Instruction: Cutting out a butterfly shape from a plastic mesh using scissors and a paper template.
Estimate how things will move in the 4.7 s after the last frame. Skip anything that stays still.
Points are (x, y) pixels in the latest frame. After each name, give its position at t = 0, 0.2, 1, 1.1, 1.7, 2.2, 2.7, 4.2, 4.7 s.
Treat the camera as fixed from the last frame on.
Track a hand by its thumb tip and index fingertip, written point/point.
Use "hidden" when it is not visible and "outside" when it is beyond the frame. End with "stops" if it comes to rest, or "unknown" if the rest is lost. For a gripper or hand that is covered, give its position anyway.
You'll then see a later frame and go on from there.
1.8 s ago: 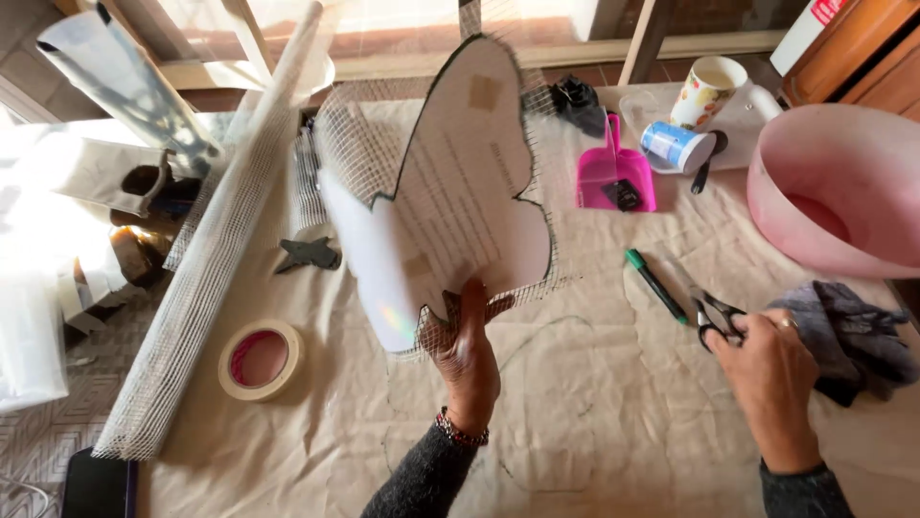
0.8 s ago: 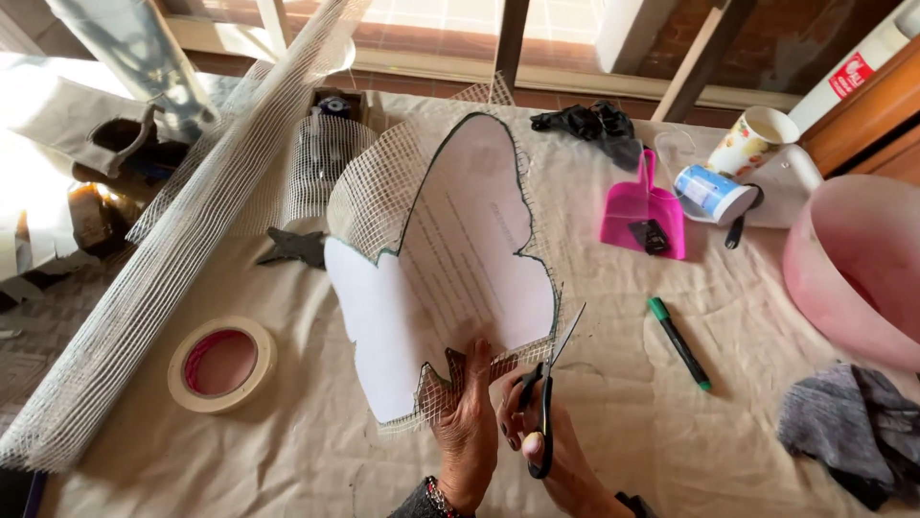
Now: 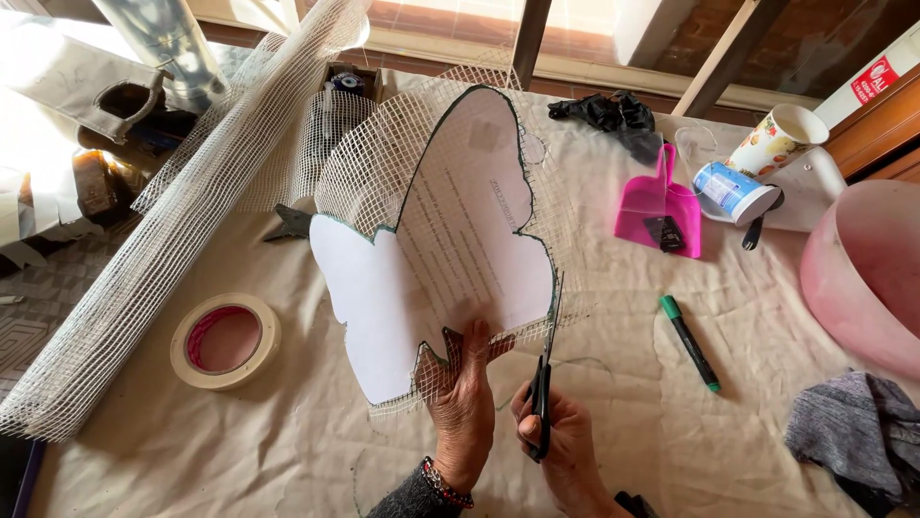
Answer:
paper butterfly template taped to plastic mesh: (436, 252) (432, 250) (456, 251) (455, 253) (454, 250) (464, 243) (468, 233) (516, 254) (524, 265)
black-handled scissors: (543, 374) (542, 371) (560, 354) (559, 354) (559, 350) (564, 349) (558, 348) (607, 371) (607, 379)
left hand: (482, 339)/(477, 330) (475, 330)/(472, 321) (490, 334)/(494, 325) (487, 330)/(494, 324) (484, 327)/(483, 318) (483, 323)/(482, 306) (466, 311)/(457, 288) (479, 327)/(474, 299) (480, 332)/(477, 303)
right hand: (525, 419)/(528, 421) (527, 411)/(521, 417) (563, 405)/(542, 405) (560, 406)/(546, 407) (561, 397)/(550, 410) (561, 392)/(563, 407) (550, 393)/(548, 409) (627, 420)/(623, 417) (628, 428)/(623, 426)

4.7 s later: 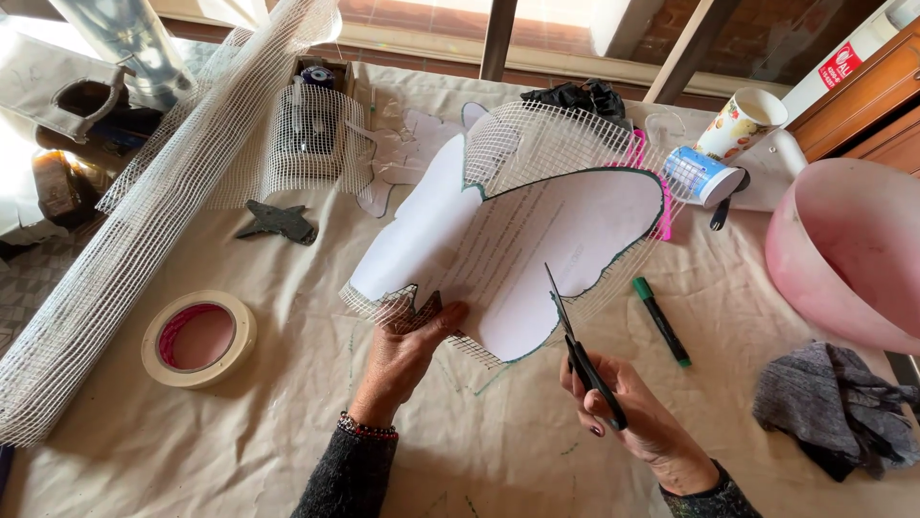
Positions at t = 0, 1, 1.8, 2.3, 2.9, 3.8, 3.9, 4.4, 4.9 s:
paper butterfly template taped to plastic mesh: (496, 245) (501, 244) (512, 283) (517, 297) (482, 316) (466, 359) (469, 363) (473, 364) (468, 356)
black-handled scissors: (578, 353) (575, 351) (601, 373) (600, 377) (584, 373) (590, 364) (593, 368) stops
left hand: (455, 313)/(451, 285) (457, 311)/(456, 286) (520, 358)/(517, 345) (538, 364)/(542, 377) (539, 372)/(553, 395) unknown
right hand: (596, 398)/(594, 398) (592, 396)/(582, 400) (603, 382)/(557, 378) (603, 396)/(546, 386) (579, 392)/(555, 410) (592, 364)/(572, 400) (592, 365)/(576, 393) (589, 376)/(570, 381) (593, 386)/(564, 364)

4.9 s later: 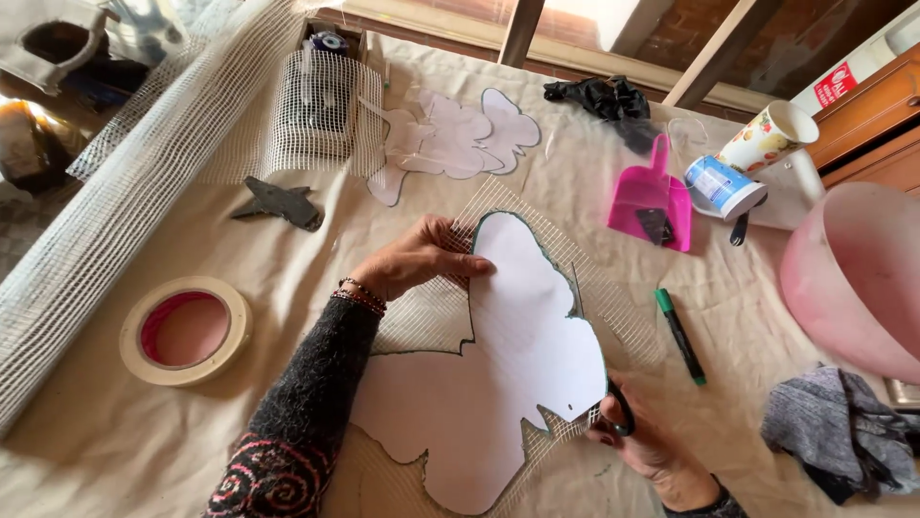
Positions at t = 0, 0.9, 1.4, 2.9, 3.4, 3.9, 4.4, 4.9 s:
paper butterfly template taped to plastic mesh: (489, 367) (490, 371) (497, 383) (499, 409) (498, 411) (502, 419) (500, 420) (501, 427)
black-handled scissors: (608, 386) (604, 394) (630, 397) (621, 389) (616, 376) (616, 372) stops
left hand: (483, 267)/(485, 259) (492, 271)/(488, 275) (505, 285)/(497, 287) (526, 315)/(518, 316) (532, 321)/(525, 320) (533, 328)/(524, 329) (531, 329)/(526, 329) (557, 294)/(564, 284)
right hand: (611, 402)/(572, 375) (612, 414)/(585, 403) (635, 425)/(614, 412) (631, 416)/(625, 423) (631, 415)/(614, 398) (627, 416)/(610, 389) (628, 420)/(604, 396) (639, 414)/(617, 399)

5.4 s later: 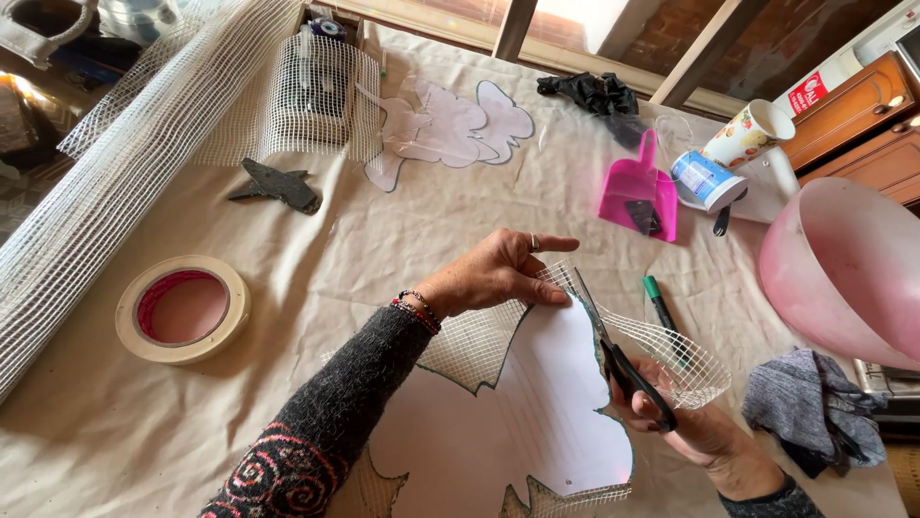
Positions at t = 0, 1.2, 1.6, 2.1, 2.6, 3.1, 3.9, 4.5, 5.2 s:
paper butterfly template taped to plastic mesh: (500, 417) (501, 414) (499, 415) (502, 415) (503, 430) (504, 431) (504, 431) (500, 431) (484, 433)
black-handled scissors: (614, 354) (626, 344) (640, 354) (657, 373) (645, 344) (643, 345) (648, 340) (634, 344) (671, 353)
left hand: (561, 301)/(574, 244) (561, 308)/(586, 264) (559, 307)/(592, 262) (559, 301)/(561, 274) (559, 316)/(591, 293) (562, 324)/(595, 302) (563, 326)/(595, 302) (562, 328)/(597, 301) (543, 324)/(585, 285)
right hand: (640, 403)/(617, 392) (654, 372)/(637, 385) (660, 394)/(659, 403) (693, 407)/(696, 434) (672, 395)/(702, 389) (667, 391)/(696, 390) (676, 382)/(718, 373) (656, 385)/(695, 381) (702, 413)/(700, 395)

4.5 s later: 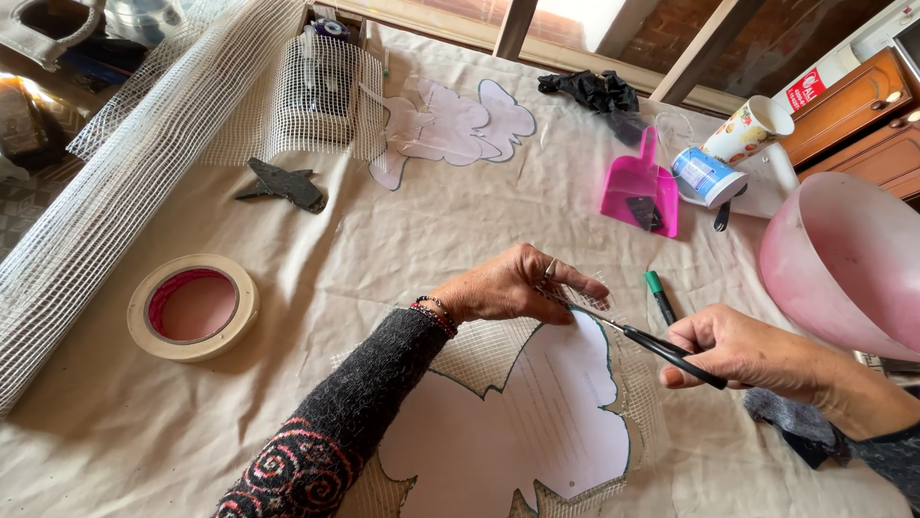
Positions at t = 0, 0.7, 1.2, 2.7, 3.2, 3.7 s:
black-handled scissors: (640, 337) (676, 347) (592, 334) (631, 332) (626, 332) (658, 345)
left hand: (568, 321)/(603, 294) (549, 317)/(591, 279) (552, 313)/(591, 265) (556, 326)/(603, 276) (558, 325)/(604, 276) (552, 317)/(600, 260)
right hand: (662, 377)/(700, 373) (707, 405)/(705, 388) (578, 365)/(592, 345) (643, 381)/(696, 365) (641, 377)/(695, 359) (649, 408)/(633, 346)

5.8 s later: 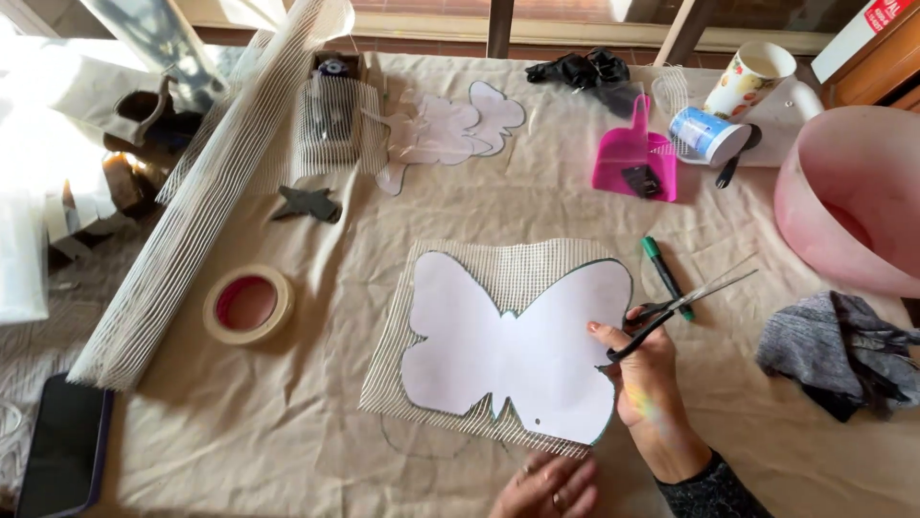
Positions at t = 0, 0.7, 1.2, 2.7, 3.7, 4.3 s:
paper butterfly template taped to plastic mesh: (503, 345) (503, 345) (497, 332) (484, 221) (471, 248) (473, 249)
black-handled scissors: (668, 308) (714, 377) (649, 295) (681, 335) (590, 372) (588, 361)
left hand: (543, 467)/(547, 445) (482, 390)/(493, 377) (449, 331)/(452, 316) (419, 265)/(416, 236) (410, 268)/(387, 220) (412, 270)/(389, 221)
right hand: (598, 331)/(630, 320) (633, 370)/(667, 370) (588, 334)/(603, 313) (662, 355)/(647, 359) (602, 413)/(588, 413) (600, 396)/(591, 402)

